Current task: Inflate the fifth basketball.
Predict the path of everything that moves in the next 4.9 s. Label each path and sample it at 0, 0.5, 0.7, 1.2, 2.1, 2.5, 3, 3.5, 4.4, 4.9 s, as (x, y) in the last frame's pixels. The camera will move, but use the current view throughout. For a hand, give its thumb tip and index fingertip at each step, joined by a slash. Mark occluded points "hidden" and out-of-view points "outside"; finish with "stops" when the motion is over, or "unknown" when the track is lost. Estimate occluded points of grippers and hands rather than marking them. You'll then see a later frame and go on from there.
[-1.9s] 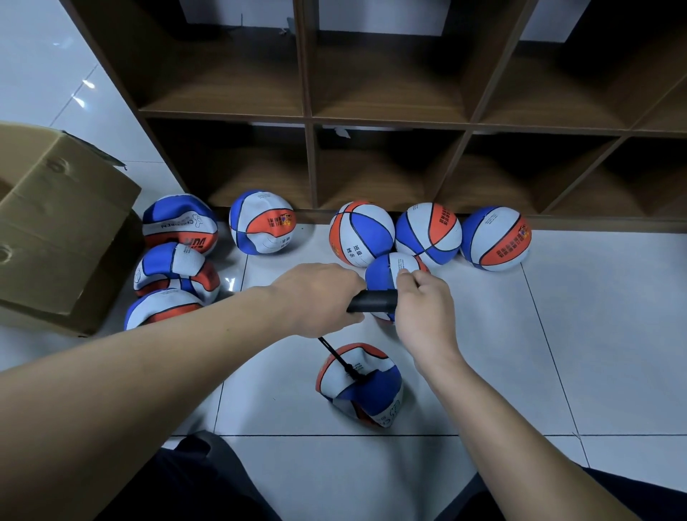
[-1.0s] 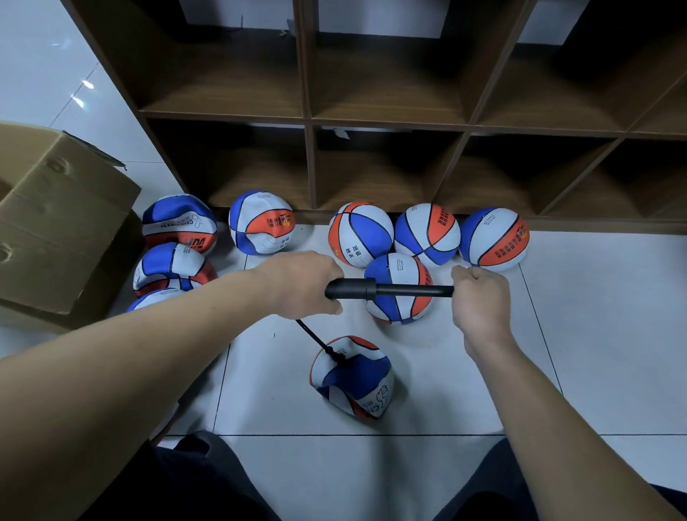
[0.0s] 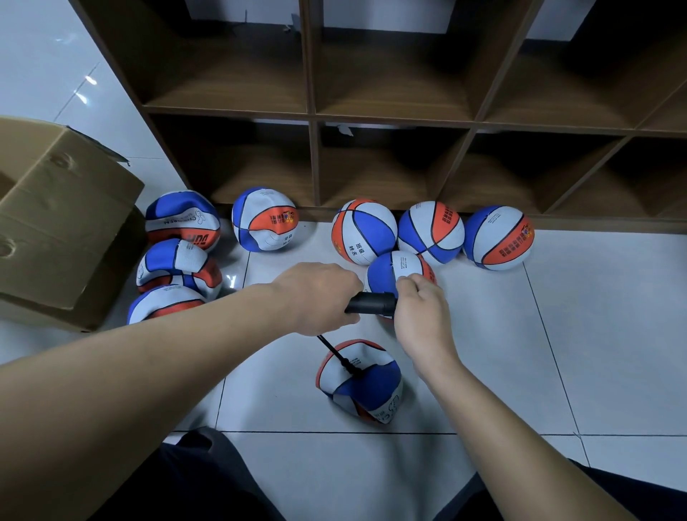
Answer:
black hand air pump: (363, 303) (361, 302) (351, 281) (350, 279) (360, 295) (357, 288) (357, 293) (360, 297) (360, 282) (362, 289)
left hand: (357, 309)/(343, 304) (355, 312)/(341, 306) (334, 295)/(318, 288) (326, 285)/(315, 286) (349, 298)/(339, 298) (340, 300)/(323, 296) (337, 296)/(325, 294) (348, 298)/(337, 299) (341, 296)/(323, 291) (349, 297)/(337, 296)
right hand: (406, 285)/(410, 300) (404, 290)/(409, 303) (431, 269)/(433, 280) (440, 258)/(429, 274) (401, 275)/(397, 293) (438, 272)/(435, 288) (442, 291)/(455, 301) (408, 284)/(409, 297) (461, 265)/(472, 276) (437, 266)/(432, 282)

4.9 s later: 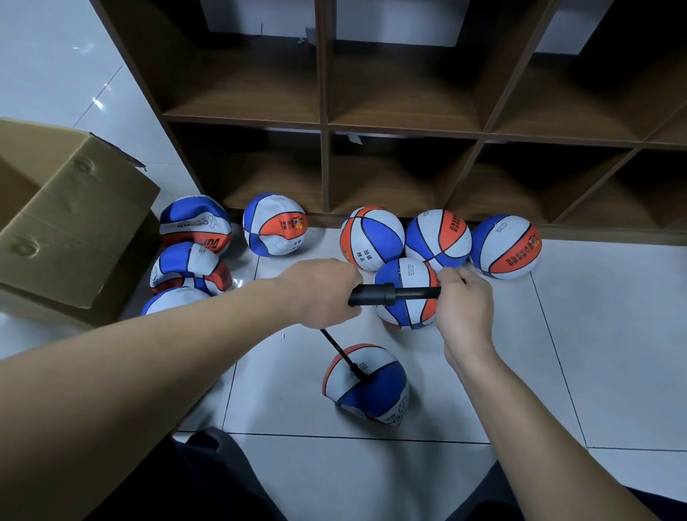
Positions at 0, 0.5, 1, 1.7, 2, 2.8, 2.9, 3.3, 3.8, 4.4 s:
left hand: (358, 303)/(346, 301) (364, 305)/(351, 304) (365, 308)/(353, 306) (347, 303)/(332, 302) (353, 306)/(341, 306) (364, 314)/(351, 312) (365, 313)/(350, 310) (355, 309)/(336, 303) (359, 309)/(344, 306) (364, 310)/(348, 309)
right hand: (445, 274)/(440, 289) (416, 284)/(420, 299) (412, 283)/(413, 298) (464, 280)/(467, 296) (442, 280)/(434, 297) (409, 284)/(406, 302) (409, 283)/(405, 302) (471, 270)/(474, 281) (445, 277)/(435, 289) (406, 282)/(405, 302)

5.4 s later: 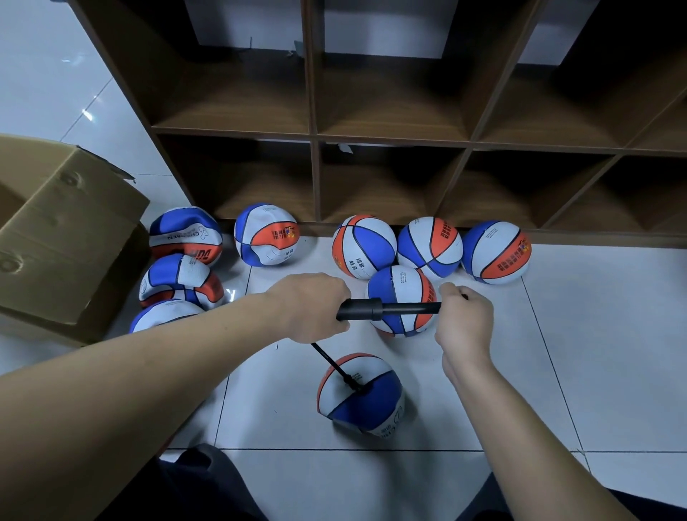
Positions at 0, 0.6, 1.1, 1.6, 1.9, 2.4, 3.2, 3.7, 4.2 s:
left hand: (349, 318)/(336, 315) (355, 320)/(340, 320) (362, 324)/(344, 321) (344, 320)/(327, 314) (348, 315)/(332, 312) (357, 319)/(341, 317) (344, 318)/(327, 312) (347, 314)/(333, 312) (353, 317)/(341, 316)
right hand: (446, 294)/(459, 311) (405, 293)/(408, 312) (400, 291)/(401, 310) (453, 292)/(468, 306) (440, 287)/(440, 305) (403, 289)/(402, 310) (445, 286)/(448, 299) (431, 283)/(423, 297) (395, 289)/(393, 308)

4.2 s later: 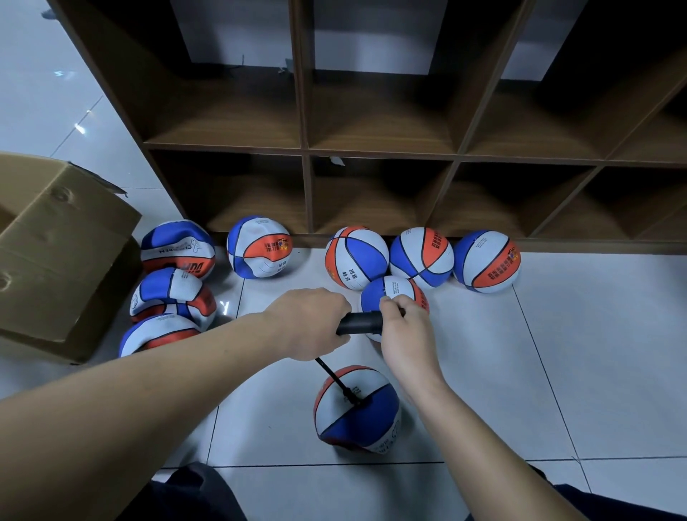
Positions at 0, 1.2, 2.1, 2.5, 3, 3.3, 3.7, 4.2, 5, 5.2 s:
left hand: (346, 330)/(334, 328) (335, 326)/(325, 326) (352, 330)/(337, 328) (335, 328)/(316, 322) (343, 328)/(328, 327) (349, 331)/(332, 330) (353, 332)/(336, 329) (341, 329)/(323, 325) (353, 331)/(335, 330) (357, 331)/(341, 329)
right hand: (387, 300)/(385, 319) (426, 298)/(427, 317) (391, 297)/(389, 315) (448, 297)/(463, 310) (417, 299)/(418, 319) (397, 305)/(398, 322) (396, 303)/(393, 319) (455, 290)/(457, 307) (395, 292)/(394, 317) (394, 293)/(393, 316)

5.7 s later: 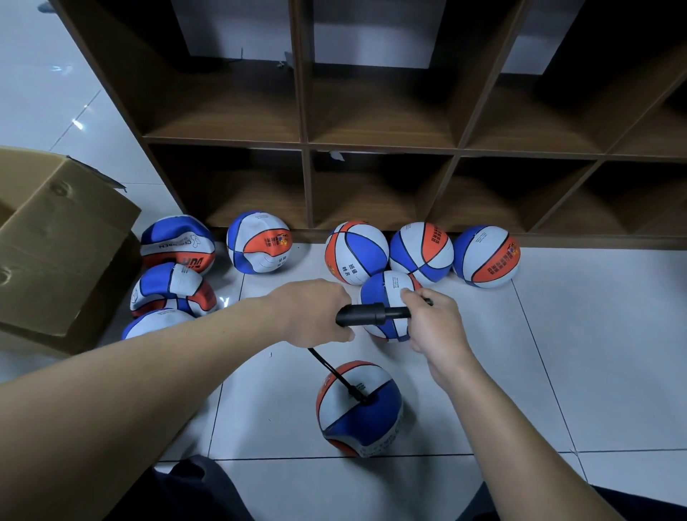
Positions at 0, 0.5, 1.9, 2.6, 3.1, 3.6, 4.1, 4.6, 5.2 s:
left hand: (353, 330)/(332, 326) (338, 324)/(322, 323) (346, 330)/(327, 326) (352, 331)/(339, 329) (358, 332)/(341, 331) (339, 336)/(321, 334) (343, 322)/(330, 321) (354, 327)/(339, 327) (359, 329)/(341, 328)
right hand: (405, 293)/(409, 314) (436, 298)/(448, 315) (457, 306)/(475, 318) (417, 298)/(414, 321) (399, 298)/(400, 321) (434, 304)/(450, 321) (449, 307)/(450, 318) (414, 289)/(408, 311) (402, 291)/(403, 317)

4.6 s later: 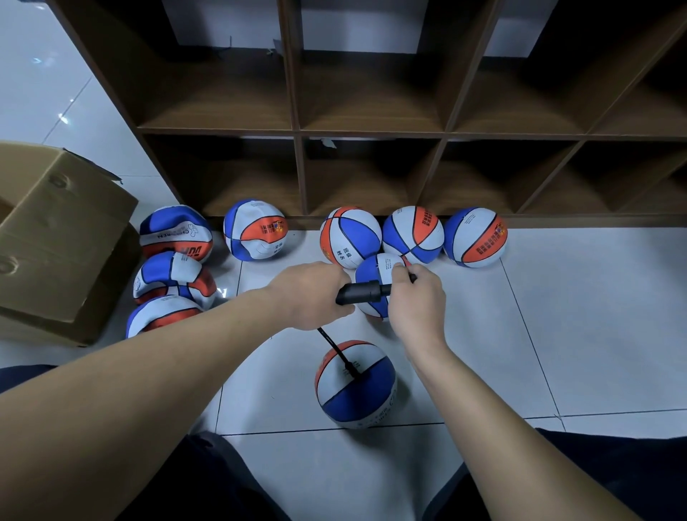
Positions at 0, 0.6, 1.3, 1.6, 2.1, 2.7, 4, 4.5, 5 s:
black hand air pump: (355, 293) (356, 294) (344, 292) (348, 295) (348, 299) (340, 294) (348, 296) (344, 292) (346, 298)
blue, white and orange basketball: (355, 385) (355, 385) (343, 384) (336, 388) (323, 387) stops
left hand: (349, 303)/(334, 303) (354, 304)/(336, 304) (335, 297)/(322, 297) (346, 301)/(330, 300) (348, 306)/(333, 303) (327, 307)/(311, 305) (346, 306)/(330, 304) (330, 299)/(317, 299) (340, 301)/(327, 302)
right hand: (404, 265)/(398, 285) (392, 268)/(394, 291) (427, 276)/(428, 293) (403, 271)/(396, 290) (379, 274)/(373, 294) (432, 279)/(436, 293) (392, 276)/(394, 297) (432, 276)/(433, 292) (384, 272)/(379, 297)

